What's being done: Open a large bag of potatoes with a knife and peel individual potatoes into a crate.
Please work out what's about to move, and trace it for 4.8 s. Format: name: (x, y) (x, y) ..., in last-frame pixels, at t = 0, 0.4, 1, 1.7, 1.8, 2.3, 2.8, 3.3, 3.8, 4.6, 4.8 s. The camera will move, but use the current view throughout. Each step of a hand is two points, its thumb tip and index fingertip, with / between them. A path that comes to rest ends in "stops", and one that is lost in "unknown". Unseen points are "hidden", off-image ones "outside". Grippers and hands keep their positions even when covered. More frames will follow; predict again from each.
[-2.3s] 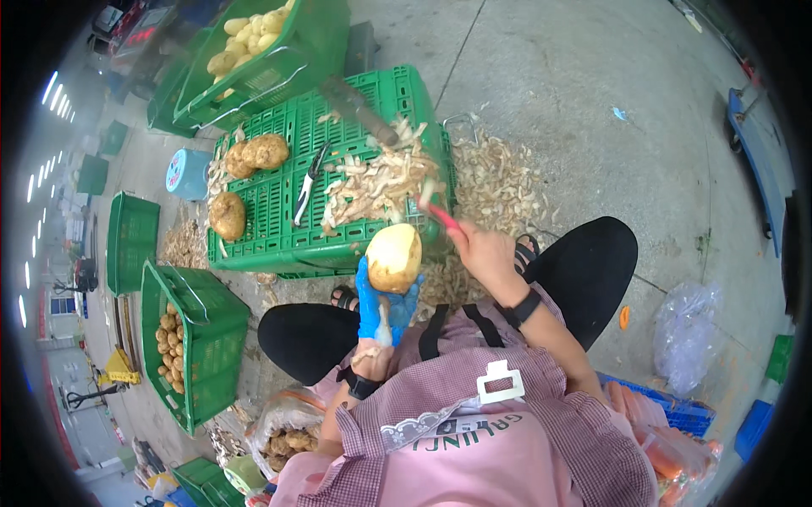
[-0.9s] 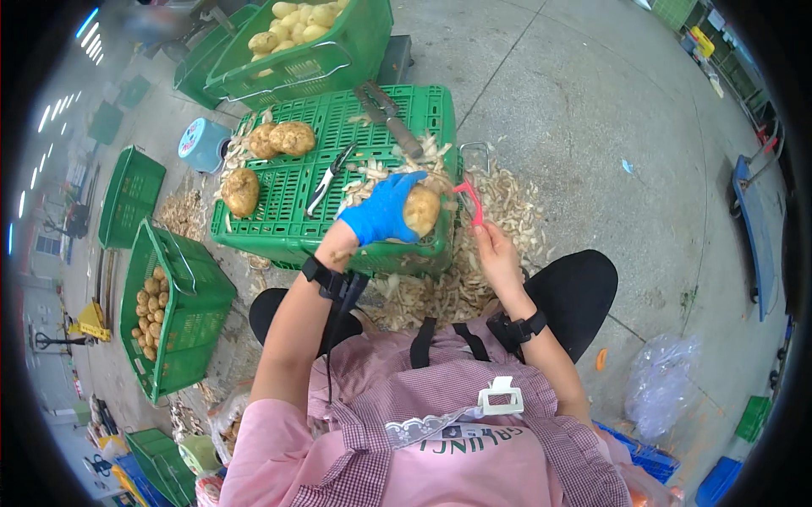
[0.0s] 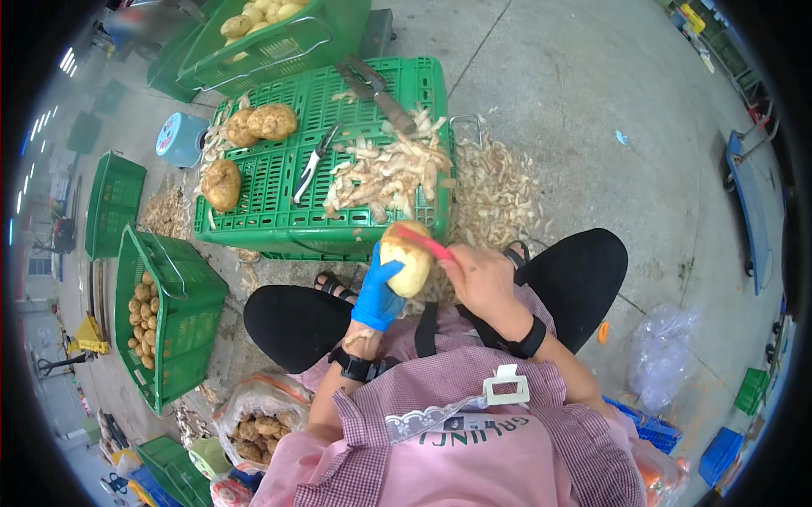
red vegetable peeler: (424, 242) (434, 227) (437, 213) (437, 213) (424, 232) (423, 213) (408, 222) (413, 238) (429, 233) (407, 242) (434, 213)
oval potato: (406, 259) (408, 258) (405, 253) (403, 248) (400, 251) (401, 237) (397, 238) (398, 250) (397, 257) (393, 251) (398, 255)
left hand: (401, 254)/(404, 230) (389, 244)/(413, 229) (378, 242)/(409, 230) (378, 235)/(405, 221) (374, 237)/(402, 223) (372, 229)/(398, 215) (388, 221)/(395, 206) (383, 240)/(396, 218) (376, 239)/(400, 227) (372, 233)/(403, 228) (371, 234)/(407, 231)
right hand: (446, 260)/(456, 253) (449, 237)/(462, 240) (452, 230)/(465, 234) (450, 230)/(464, 235) (440, 248)/(452, 249) (442, 229)/(458, 231) (429, 238)/(446, 238) (432, 251)/(448, 252) (445, 252)/(458, 251) (429, 249)/(442, 252) (449, 230)/(457, 239)

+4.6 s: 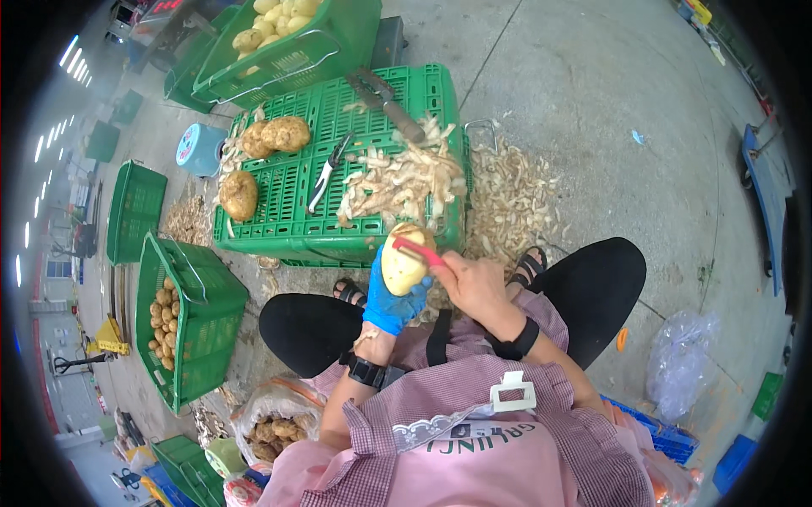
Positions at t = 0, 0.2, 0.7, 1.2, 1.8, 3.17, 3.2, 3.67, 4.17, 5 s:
red vegetable peeler: (419, 251) (446, 222) (436, 237) (438, 214) (460, 213) (454, 226) (444, 240) (414, 263) (437, 231) (413, 263)
oval potato: (406, 260) (412, 264) (414, 269) (414, 252) (429, 258) (417, 261) (415, 260) (415, 257) (411, 252) (409, 261)
left hand: (385, 242)/(416, 237) (385, 244)/(420, 240) (391, 255)/(419, 246) (386, 240)/(419, 230) (420, 266)/(431, 246) (395, 254)/(424, 242) (396, 256)/(421, 241) (382, 250)/(417, 236) (390, 247)/(410, 235) (404, 261)/(415, 238)
right hand: (440, 258)/(454, 261) (461, 239)/(470, 247) (450, 249)/(464, 251) (454, 232)/(467, 232) (473, 227)/(487, 229) (462, 245)/(479, 249) (458, 254)/(476, 256) (442, 262)/(461, 264) (448, 248)/(464, 250) (444, 267)/(455, 263)

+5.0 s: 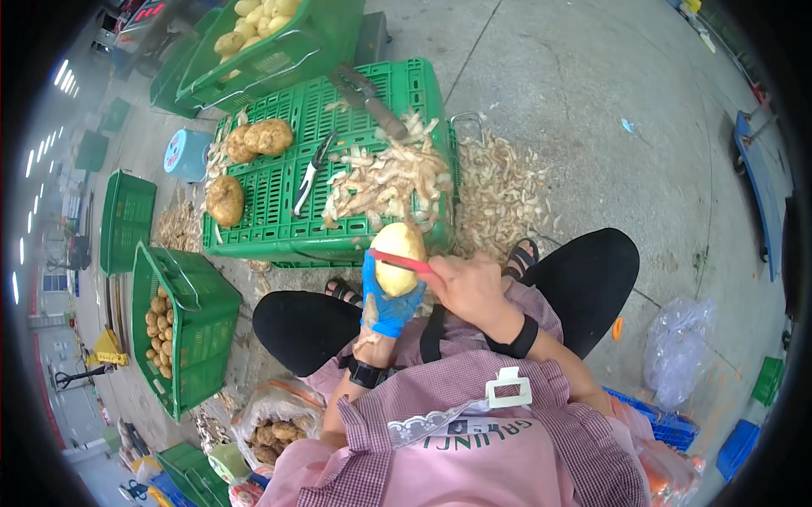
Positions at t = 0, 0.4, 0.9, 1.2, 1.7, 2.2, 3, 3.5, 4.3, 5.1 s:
red vegetable peeler: (402, 261) (428, 229) (420, 243) (428, 236) (422, 228) (411, 254) (452, 228) (512, 222) (505, 214) (454, 211)
oval potato: (398, 259) (402, 254) (397, 253) (396, 252) (396, 255) (403, 259) (399, 262) (225, 41) (225, 41) hidden
large round potato: (225, 200) (225, 200) (225, 200) (225, 200) (225, 200) (225, 200) (225, 200) (225, 200) (252, 187) (406, 257)
left hand: (393, 259)/(404, 236) (375, 248)/(407, 236) (369, 247)/(408, 240) (368, 247)/(410, 238) (361, 246)/(402, 233) (370, 251)/(403, 236) (356, 233)/(392, 224) (374, 102)/(368, 81) (265, 182)/(251, 171) (380, 249)/(419, 239)
right hand: (433, 264)/(445, 259) (442, 248)/(457, 250) (440, 248)/(452, 246) (443, 248)/(454, 249) (439, 244)/(451, 246) (435, 260)/(451, 261) (473, 240)/(476, 242) (518, 235)/(519, 246) (511, 229)/(510, 229) (466, 229)/(476, 225)

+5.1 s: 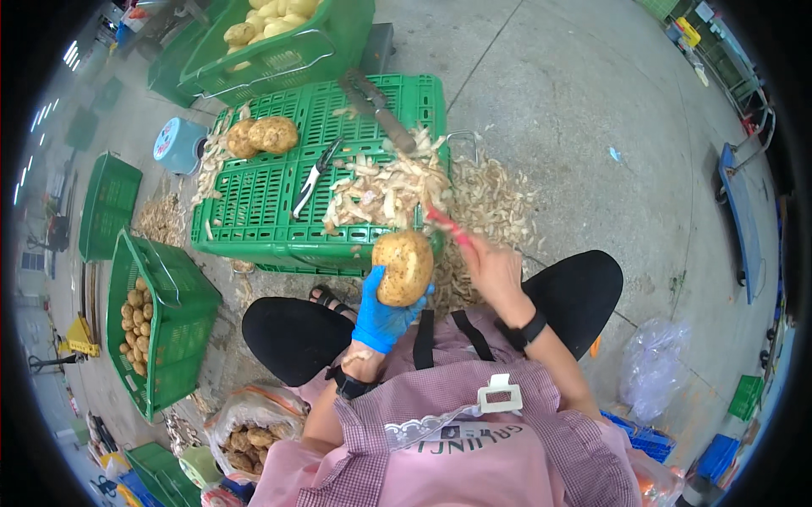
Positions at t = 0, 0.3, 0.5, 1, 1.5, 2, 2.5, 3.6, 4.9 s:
red vegetable peeler: (449, 226) (432, 237) (413, 254) (430, 246) (408, 281) (414, 276) (440, 248) (414, 267) (416, 256)
large round potato: (402, 267) (401, 272) (396, 274) (395, 274) (403, 273) (394, 268) (387, 259) (396, 273) (390, 270)
left hand: (376, 258)/(412, 251) (380, 275)/(412, 259) (383, 282)/(404, 266) (375, 276)/(403, 261) (385, 262)/(407, 250) (383, 260)/(394, 242) (370, 261)/(390, 239) (421, 296)/(386, 253) (422, 287)/(372, 244)
right hand: (460, 244)/(470, 241) (448, 253)/(458, 252) (439, 264)/(448, 267) (446, 268)/(453, 266) (434, 296)/(444, 291) (435, 288)/(447, 285) (458, 269)/(462, 266) (432, 280)/(446, 284) (434, 276)/(443, 276)

